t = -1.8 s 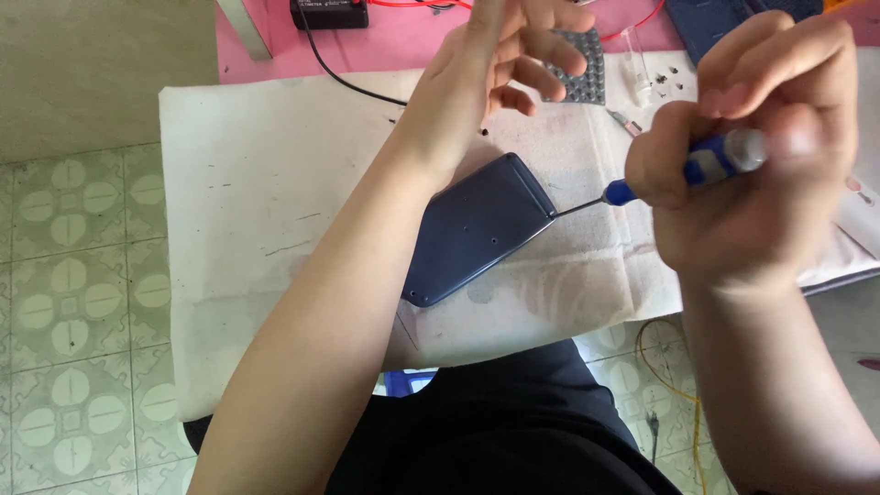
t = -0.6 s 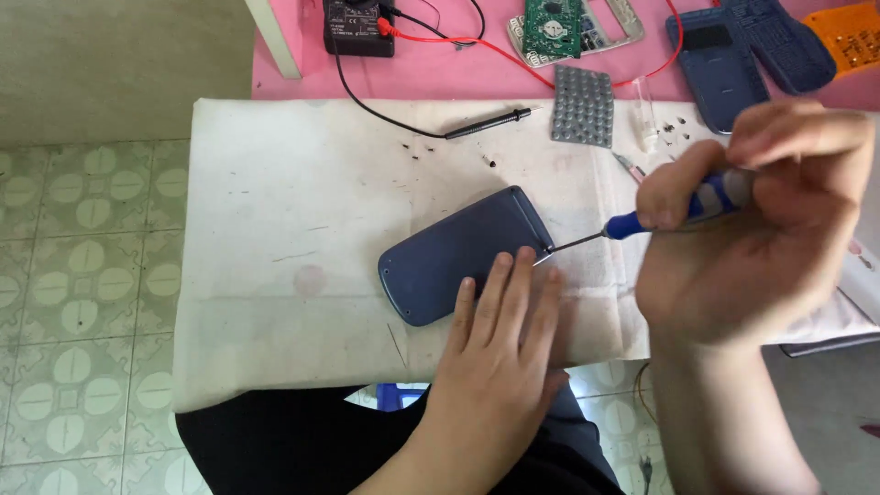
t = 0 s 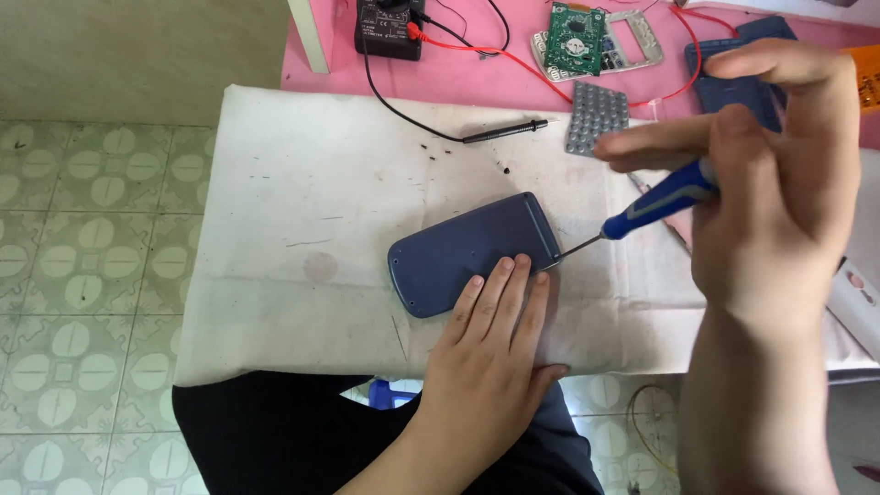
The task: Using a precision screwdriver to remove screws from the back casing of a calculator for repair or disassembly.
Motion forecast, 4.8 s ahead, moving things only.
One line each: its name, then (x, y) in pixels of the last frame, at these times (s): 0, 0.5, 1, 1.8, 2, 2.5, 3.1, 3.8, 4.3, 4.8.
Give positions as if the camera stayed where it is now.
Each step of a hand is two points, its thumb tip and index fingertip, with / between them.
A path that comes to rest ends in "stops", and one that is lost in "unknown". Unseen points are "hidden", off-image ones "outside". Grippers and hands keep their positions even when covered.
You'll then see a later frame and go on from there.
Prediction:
blue and grey screwdriver: (646, 209) (642, 212) (649, 231) (639, 229) (633, 227) (625, 229) (632, 229) (643, 203) (633, 215) (629, 207)
left hand: (567, 372)/(544, 278) (562, 374)/(546, 277) (567, 357)/(541, 269) (563, 353)/(539, 277) (544, 322)/(533, 245) (604, 251)/(609, 238) (637, 263)/(606, 236) (651, 235)/(644, 204) (651, 242)/(646, 181) (627, 248)/(638, 215)
right hand: (727, 113)/(714, 88) (761, 119)/(748, 140) (764, 161)/(681, 197) (674, 226)/(686, 197) (692, 224)/(662, 233) (633, 242)/(619, 160) (629, 176)/(712, 138) (687, 167)/(702, 108) (642, 158)/(660, 146) (667, 179)/(663, 145)

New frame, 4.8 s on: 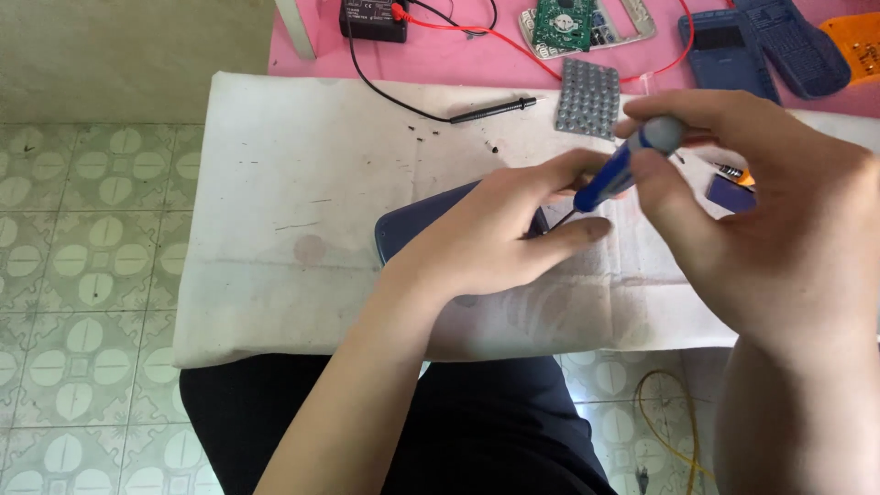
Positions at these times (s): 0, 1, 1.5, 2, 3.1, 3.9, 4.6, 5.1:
blue and grey screwdriver: (605, 183) (590, 172) (574, 158) (562, 156) (618, 198) (619, 228) (618, 235) (618, 235)
orange and black precision screwdriver: (745, 177) (745, 177) (745, 177) (745, 177) (745, 177) (745, 177) (761, 175) (778, 144)
left hand: (605, 224)/(616, 190) (609, 211)/(583, 184) (596, 198)/(573, 174) (579, 190)/(559, 175) (548, 243)/(536, 182) (450, 279)/(418, 197) (447, 281)/(427, 208) (445, 283)/(421, 209)
right hand: (641, 152)/(636, 117) (629, 164)/(662, 137) (624, 194)/(642, 165) (589, 260)/(599, 274) (691, 102)/(687, 152) (634, 258)/(622, 245) (751, 207)/(751, 186) (800, 171)/(803, 157)

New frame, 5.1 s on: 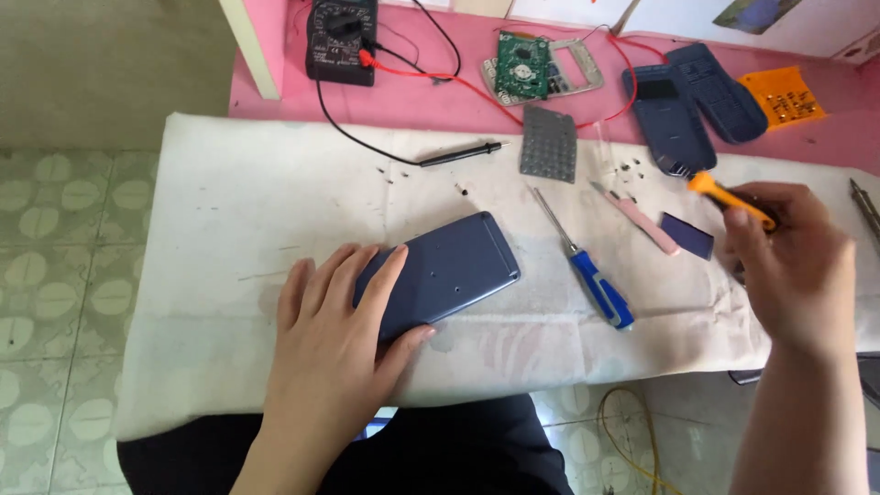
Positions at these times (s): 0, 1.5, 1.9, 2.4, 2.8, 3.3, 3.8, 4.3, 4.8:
orange and black precision screwdriver: (726, 197) (535, 283) (529, 276) (520, 316) (543, 318) (530, 312) (509, 311) (505, 298) (515, 298)
left hand: (426, 328)/(401, 253) (427, 331)/(396, 257) (427, 333)/(395, 247) (534, 282)/(555, 249) (559, 291)/(561, 258) (552, 282)/(567, 256) (531, 282)/(548, 242) (558, 280)/(555, 230) (555, 277)/(558, 264)
right hand: (740, 213)/(741, 200) (570, 265)/(566, 273) (569, 258)/(565, 242) (562, 272)/(542, 244) (561, 259)/(572, 248) (580, 266)/(556, 229) (586, 267)/(533, 244) (572, 239)/(540, 229) (577, 248)/(552, 212)

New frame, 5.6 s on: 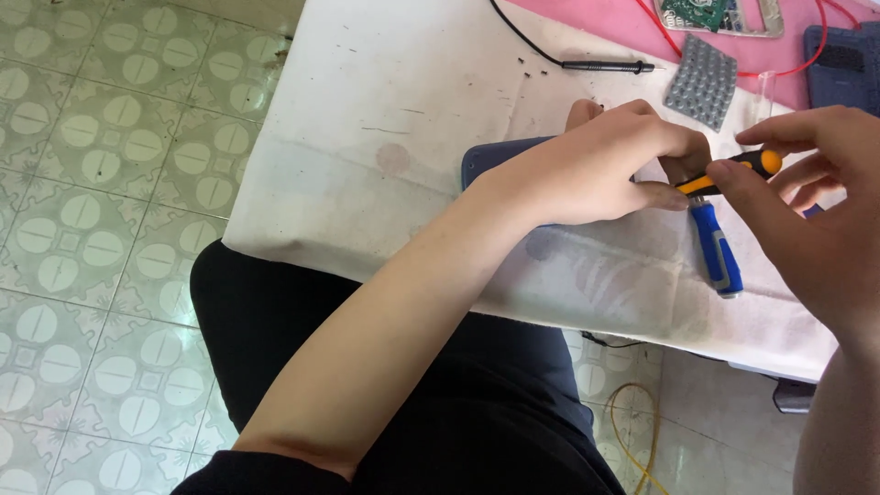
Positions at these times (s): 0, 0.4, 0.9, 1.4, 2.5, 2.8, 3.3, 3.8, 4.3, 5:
orange and black precision screwdriver: (715, 177) (769, 165) (741, 194) (668, 137) (622, 154) (631, 138) (631, 171) (612, 190) (619, 163) (611, 182)
dark blue calculator: (549, 184) (549, 184) (549, 184) (569, 174) (557, 181) stops
left hand: (691, 204)/(691, 195) (669, 163)/(688, 115) (551, 223)/(541, 145) (560, 207)/(551, 131) (558, 200)/(549, 126) (562, 199)/(552, 125) (555, 199)/(544, 127) (552, 201)/(540, 127) stops
right hand: (719, 166)/(746, 137) (826, 140)/(826, 112) (767, 245)/(780, 230) (655, 155)/(656, 117) (628, 164)/(602, 156) (636, 149)/(594, 156) (614, 168)/(607, 152) (606, 184)/(592, 171) (607, 161)/(590, 150) (601, 186)/(588, 168)

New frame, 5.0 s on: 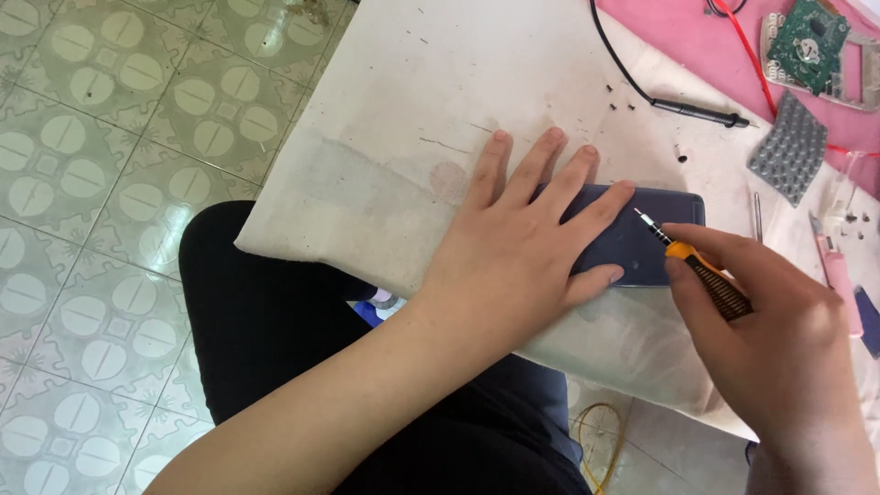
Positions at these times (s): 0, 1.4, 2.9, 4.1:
orange and black precision screwdriver: (694, 264) (713, 237) (773, 183) (710, 253)
left hand: (619, 272)/(625, 183) (625, 278)/(632, 188) (617, 312)/(626, 200) (614, 294)/(614, 193)
right hand: (680, 265)/(668, 240) (702, 234)/(671, 212) (768, 190)/(729, 189) (703, 255)/(669, 225)

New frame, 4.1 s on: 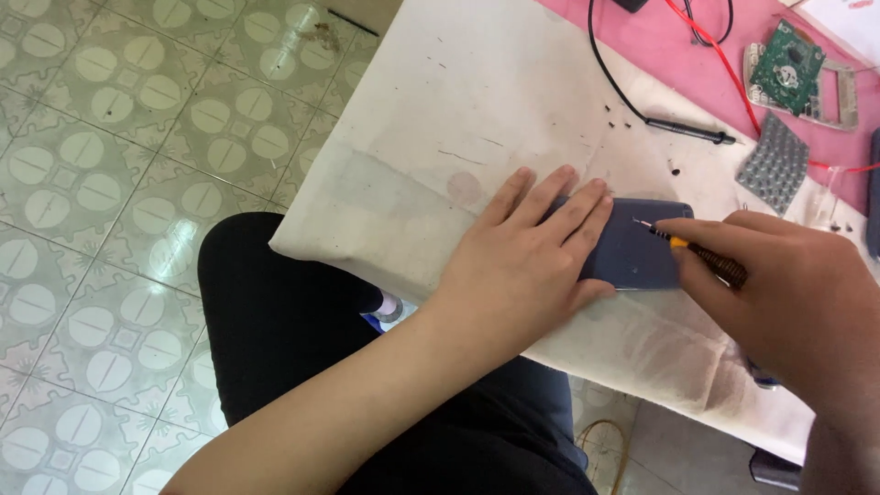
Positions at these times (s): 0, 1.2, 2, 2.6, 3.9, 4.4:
orange and black precision screwdriver: (696, 252) (683, 274) (669, 262) (687, 266) (805, 333) (876, 347)
left hand: (610, 289)/(607, 196) (607, 290)/(605, 196) (603, 290)/(606, 200) (606, 291)/(606, 197) (679, 176)/(686, 143) (688, 294)/(737, 227)
right hand: (690, 253)/(658, 226) (673, 267)/(659, 238) (662, 262)/(656, 237) (683, 260)/(668, 241) (809, 330)/(835, 325) outside/(878, 311)

